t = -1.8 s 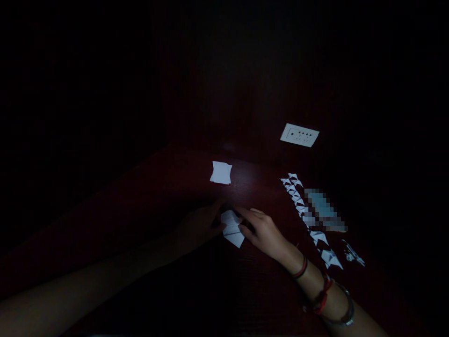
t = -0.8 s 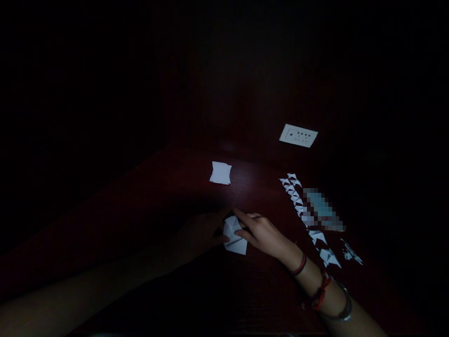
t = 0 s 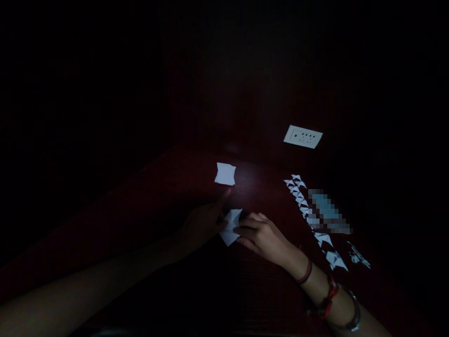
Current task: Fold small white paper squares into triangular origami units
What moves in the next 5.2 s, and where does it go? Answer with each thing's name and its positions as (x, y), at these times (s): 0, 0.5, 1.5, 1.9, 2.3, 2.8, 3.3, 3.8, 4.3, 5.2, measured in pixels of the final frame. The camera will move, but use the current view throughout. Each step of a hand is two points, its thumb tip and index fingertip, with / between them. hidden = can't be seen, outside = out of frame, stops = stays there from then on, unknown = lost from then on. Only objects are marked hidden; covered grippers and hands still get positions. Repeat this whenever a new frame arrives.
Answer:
white origami paper with creases: (231, 227) (229, 230) (231, 231) (230, 232) (230, 232) (230, 230) (226, 232) (236, 220) (240, 216) (236, 215)
left hand: (227, 221)/(228, 192) (226, 226)/(228, 195) (227, 224)/(228, 216) (225, 223)/(230, 215) (225, 224)/(229, 222) (224, 223)/(229, 219) (223, 221)/(229, 217) (227, 221)/(234, 220) (232, 218)/(241, 213) (234, 218)/(235, 214)
right hand: (239, 242)/(233, 234) (241, 241)/(238, 241) (241, 232)/(232, 218) (240, 230)/(231, 216) (240, 233)/(236, 233) (241, 227)/(233, 216) (240, 232)/(234, 228) (244, 218)/(242, 223) (245, 221)/(244, 214) (244, 226)/(236, 213)

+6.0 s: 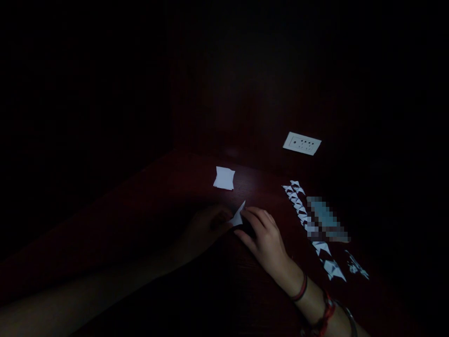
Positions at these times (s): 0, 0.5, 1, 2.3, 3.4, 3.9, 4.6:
white origami paper with creases: (237, 217) (235, 220) (233, 220) (236, 222) (236, 226) (236, 230) (237, 235)
left hand: (231, 223)/(233, 219) (233, 225)/(235, 216) (235, 228)/(232, 213) (229, 224)/(236, 220) (231, 226)/(237, 224) (230, 227)/(235, 226) (234, 230)/(236, 228)
right hand: (240, 231)/(240, 214) (244, 231)/(233, 221) (242, 236)/(233, 226) (246, 226)/(237, 223) (244, 227)/(237, 220) (242, 230)/(239, 230) (246, 227)/(245, 234)

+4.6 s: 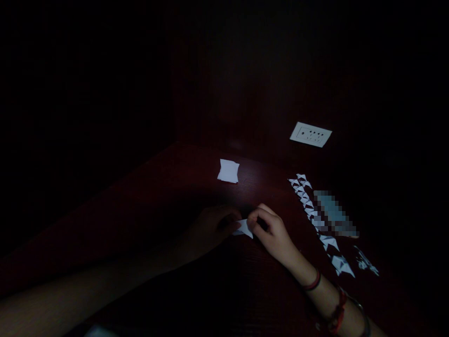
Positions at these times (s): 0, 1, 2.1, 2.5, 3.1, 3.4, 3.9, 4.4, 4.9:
left hand: (240, 224)/(242, 222) (240, 219)/(239, 221) (237, 223)/(238, 225) (237, 228)/(243, 209) (227, 233)/(245, 230) (223, 233)/(241, 229) (224, 235)/(242, 227) (221, 235)/(243, 230) (216, 232)/(242, 230)
right hand: (252, 220)/(251, 228) (245, 222)/(243, 225) (248, 222)/(244, 219) (252, 218)/(250, 220) (253, 233)/(241, 232) (251, 235)/(242, 232) (252, 237)/(243, 232) (256, 231)/(247, 229) (254, 238)/(243, 234)

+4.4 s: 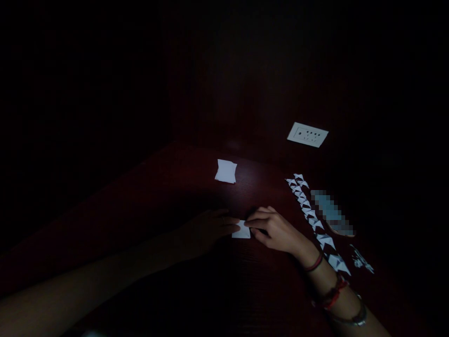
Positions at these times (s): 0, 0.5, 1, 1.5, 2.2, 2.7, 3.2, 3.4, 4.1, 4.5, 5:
left hand: (218, 236)/(240, 230) (214, 233)/(240, 230) (215, 231)/(237, 231) (218, 230)/(235, 231) (217, 230)/(235, 232) (217, 230)/(237, 230) (216, 230)/(236, 231) (217, 230)/(237, 229) (219, 226)/(238, 224) (231, 239)/(238, 217) (227, 227)/(229, 230)

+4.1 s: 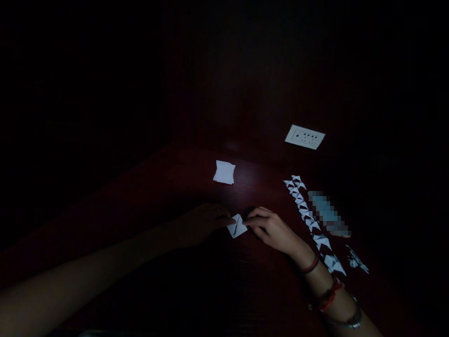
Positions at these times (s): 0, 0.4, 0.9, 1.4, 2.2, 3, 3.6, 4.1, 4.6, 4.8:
white origami paper with creases: (237, 226) (236, 229) (236, 231) (239, 232) (238, 233) (237, 234) (234, 233) (231, 227) (239, 221) (242, 218)
left hand: (216, 226)/(236, 224) (228, 239)/(235, 217) (225, 227)/(226, 230) (228, 240)/(236, 232) (228, 232)/(239, 226) (231, 240)/(236, 233) (224, 229)/(240, 224) (224, 209)/(231, 207) (230, 210)/(231, 192) (230, 210)/(229, 194)
right hand: (254, 226)/(242, 227) (250, 231)/(240, 233) (249, 235)/(242, 235) (249, 239)/(246, 231) (249, 240)/(243, 234) (249, 241)/(243, 238) (248, 241)/(242, 237) (245, 238)/(242, 239) (245, 215)/(246, 221) (248, 214)/(248, 217)

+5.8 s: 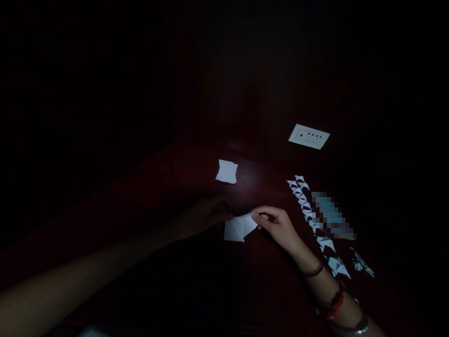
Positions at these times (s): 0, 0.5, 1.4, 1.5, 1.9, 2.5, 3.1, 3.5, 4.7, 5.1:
white origami paper with creases: (239, 227) (236, 222) (241, 221) (240, 221) (239, 221) (237, 217) (241, 218) (238, 222) (234, 221) (239, 221)
left hand: (233, 216)/(235, 208) (230, 214)/(235, 213) (234, 217)/(237, 219) (233, 216)/(237, 218) (230, 213)/(233, 216) (225, 208)/(225, 212) (230, 225)/(239, 204) (231, 219)/(233, 220) (226, 230)/(231, 219) (226, 232)/(232, 216)
right hand: (253, 216)/(250, 216) (255, 225)/(244, 225) (249, 222)/(244, 221) (251, 222)/(246, 222) (259, 218)/(256, 220) (271, 210)/(268, 210) (254, 217)/(254, 222) (247, 222)/(246, 224) (247, 218)/(245, 210) (250, 210)/(249, 213)

